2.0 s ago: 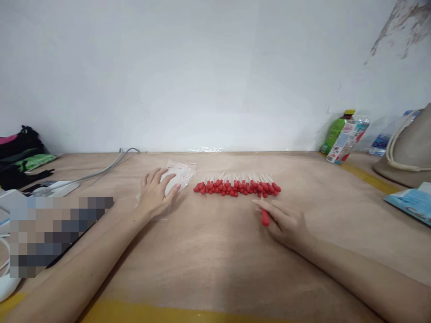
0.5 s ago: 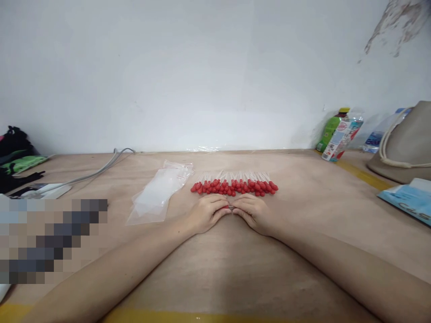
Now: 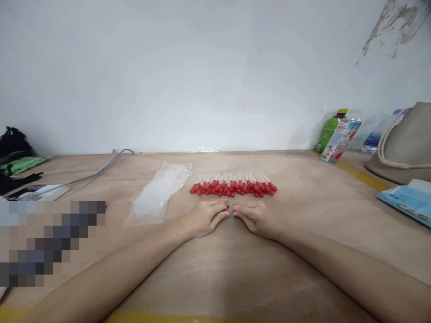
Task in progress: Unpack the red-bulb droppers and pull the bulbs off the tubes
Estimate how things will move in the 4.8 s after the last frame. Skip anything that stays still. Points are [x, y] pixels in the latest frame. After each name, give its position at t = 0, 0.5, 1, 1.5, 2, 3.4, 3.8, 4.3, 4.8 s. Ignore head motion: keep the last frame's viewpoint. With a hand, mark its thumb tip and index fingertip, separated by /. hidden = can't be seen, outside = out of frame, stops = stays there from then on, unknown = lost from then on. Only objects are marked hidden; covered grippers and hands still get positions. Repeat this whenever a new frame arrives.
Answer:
red rubber bulb: [224, 210] [224, 212] [208, 205] hidden hidden [185, 196] stops
clear glass dropper tube: [230, 211] [232, 213] [237, 208] [240, 202] hidden hidden hidden hidden hidden
red rubber bulb: hidden hidden hidden hidden hidden [223, 203] [224, 206] [228, 208] [226, 212]
left hand: [228, 213]/[230, 214] [226, 215]/[228, 218] [209, 206]/[211, 206] [187, 196]/[186, 191] [193, 193]/[189, 187] [217, 207]/[222, 206] [228, 209]/[230, 204] [231, 213]/[233, 210] [229, 212]/[230, 215]
right hand: [237, 214]/[233, 217] [239, 217]/[234, 217] [246, 208]/[242, 204] [244, 206]/[241, 206] [237, 222]/[236, 205] [239, 210]/[233, 205] [239, 208]/[234, 207] [235, 212]/[228, 212] [238, 214]/[233, 216]

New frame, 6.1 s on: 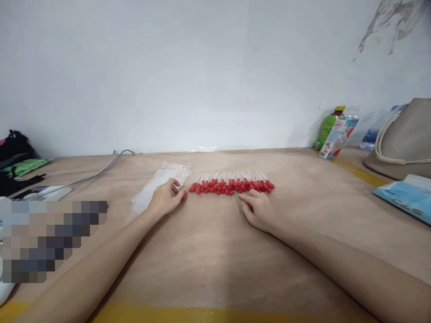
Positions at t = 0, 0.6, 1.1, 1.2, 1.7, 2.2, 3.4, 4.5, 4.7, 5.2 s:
red rubber bulb: hidden hidden hidden hidden [206, 179] [213, 173] [224, 200] [223, 203] [223, 205] [213, 202]
clear glass dropper tube: hidden hidden hidden hidden hidden [217, 165] [231, 201] [229, 204] [230, 206] [235, 200]
left hand: [185, 189]/[180, 187] [230, 196]/[227, 177] [232, 189]/[227, 176] [230, 189]/[223, 173] [215, 179]/[210, 181] [210, 175]/[209, 177] [226, 204]/[229, 199] [225, 205]/[227, 207] [225, 205]/[227, 208] [216, 200]/[220, 201]
right hand: [244, 202]/[238, 201] [234, 214]/[233, 202] [235, 217]/[231, 196] [235, 216]/[232, 195] [236, 205]/[236, 194] [241, 198]/[243, 197] [233, 203]/[229, 203] [234, 207]/[228, 207] [236, 208]/[230, 207] [241, 203]/[235, 200]

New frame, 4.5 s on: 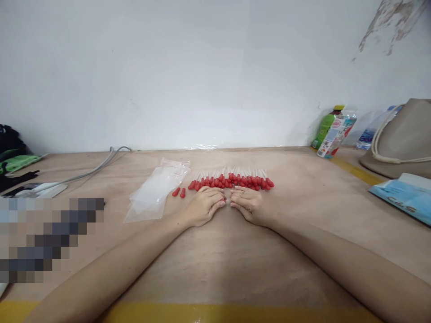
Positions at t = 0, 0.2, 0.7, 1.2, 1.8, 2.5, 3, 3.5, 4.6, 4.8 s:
red rubber bulb: [223, 201] [223, 203] [213, 199] [191, 178] [178, 182] [179, 191] stops
clear glass dropper tube: [228, 202] [230, 203] [235, 197] [237, 187] [237, 196] hidden hidden hidden hidden hidden
red rubber bulb: hidden hidden hidden hidden hidden [209, 181] [204, 184] [221, 197] [220, 203] [217, 201]
clear glass dropper tube: hidden hidden hidden hidden hidden hidden [215, 176] [231, 197] [227, 202] [228, 200]
left hand: [225, 202]/[227, 205] [224, 203]/[227, 205] [216, 198]/[219, 199] [191, 182]/[191, 174] [190, 185]/[185, 183] [218, 182]/[214, 181] [207, 186]/[208, 184] [218, 202]/[221, 196] [222, 203]/[224, 202] [216, 199]/[219, 199]
right hand: [234, 205]/[228, 205] [235, 205]/[229, 205] [241, 200]/[234, 198] [246, 193]/[240, 191] [232, 204]/[234, 200] [227, 207]/[230, 193] [236, 194]/[236, 182] [234, 198]/[232, 197] [235, 204]/[227, 201] [240, 201]/[230, 199]

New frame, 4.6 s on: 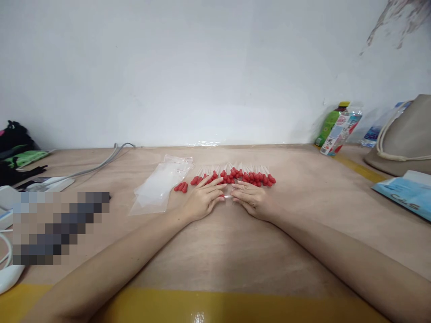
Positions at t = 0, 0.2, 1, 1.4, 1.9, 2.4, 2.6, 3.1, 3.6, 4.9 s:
red rubber bulb: [222, 197] [219, 196] [173, 177] [177, 182] stops
red rubber bulb: hidden hidden hidden hidden hidden [219, 169] [217, 167] [221, 190] [224, 194] [222, 204]
clear glass dropper tube: hidden hidden hidden hidden hidden hidden [222, 161] [232, 189] [230, 194] [230, 203]
left hand: [224, 198]/[226, 197] [218, 194]/[221, 195] [185, 178]/[180, 178] [225, 187]/[231, 174] [226, 182]/[229, 170] [225, 169]/[220, 174] [219, 170]/[215, 173] [217, 191]/[218, 190] [228, 197]/[229, 194] [224, 205]/[224, 205]
right hand: [237, 200]/[228, 196] [241, 196]/[232, 194] [235, 191]/[231, 192] [226, 209]/[226, 195] [228, 210]/[226, 191] [239, 188]/[238, 190] [244, 183]/[241, 181] [236, 193]/[232, 185] [232, 198]/[228, 190] [237, 204]/[231, 203]

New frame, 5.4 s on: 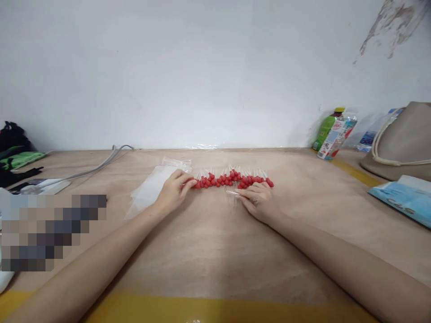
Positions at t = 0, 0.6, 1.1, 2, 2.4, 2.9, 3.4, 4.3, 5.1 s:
red rubber bulb: [191, 182] [174, 179] [175, 185] stops
clear glass dropper tube: [233, 193] [230, 195] [224, 199] hidden hidden hidden hidden hidden hidden
red rubber bulb: hidden hidden [207, 173] [202, 182] [214, 187] [222, 191] [225, 194] [224, 198] [207, 194]
clear glass dropper tube: hidden hidden hidden [212, 175] [229, 181] [233, 192] [231, 195] [230, 199] [237, 192]
left hand: [194, 181]/[196, 183] [186, 182]/[180, 181] [217, 174]/[208, 177] [204, 188]/[201, 191] [212, 190]/[210, 191] [222, 194]/[223, 188] [228, 196]/[230, 192] [226, 200]/[230, 200] [210, 194]/[214, 195]
right hand: [239, 194]/[234, 192] [237, 193]/[233, 192] [230, 200]/[231, 189] [231, 199]/[242, 206] [238, 187]/[240, 182] [235, 193]/[234, 194] [232, 198]/[227, 191] [234, 201]/[228, 201] [242, 195]/[235, 194]

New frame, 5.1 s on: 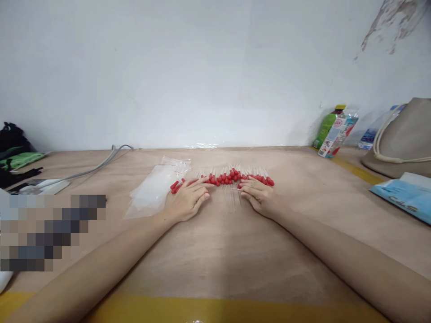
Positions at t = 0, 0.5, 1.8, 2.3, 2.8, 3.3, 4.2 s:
red rubber bulb: [206, 193] [171, 174] hidden [174, 185] stops
red rubber bulb: hidden hidden [188, 166] [221, 191] [224, 194] [224, 196] [222, 200]
clear glass dropper tube: hidden hidden [191, 155] [231, 194] [230, 195] [229, 197] [228, 201]
left hand: [209, 194]/[213, 194] [177, 175]/[178, 180] [189, 169]/[185, 173] [214, 190]/[214, 193] [226, 197]/[228, 192] [227, 198]/[229, 195] [224, 202]/[226, 204]
right hand: [241, 194]/[235, 193] [243, 190]/[240, 190] [239, 188]/[238, 184] [233, 196]/[228, 183] [234, 195]/[231, 194] [233, 199]/[225, 195] [235, 203]/[228, 202]

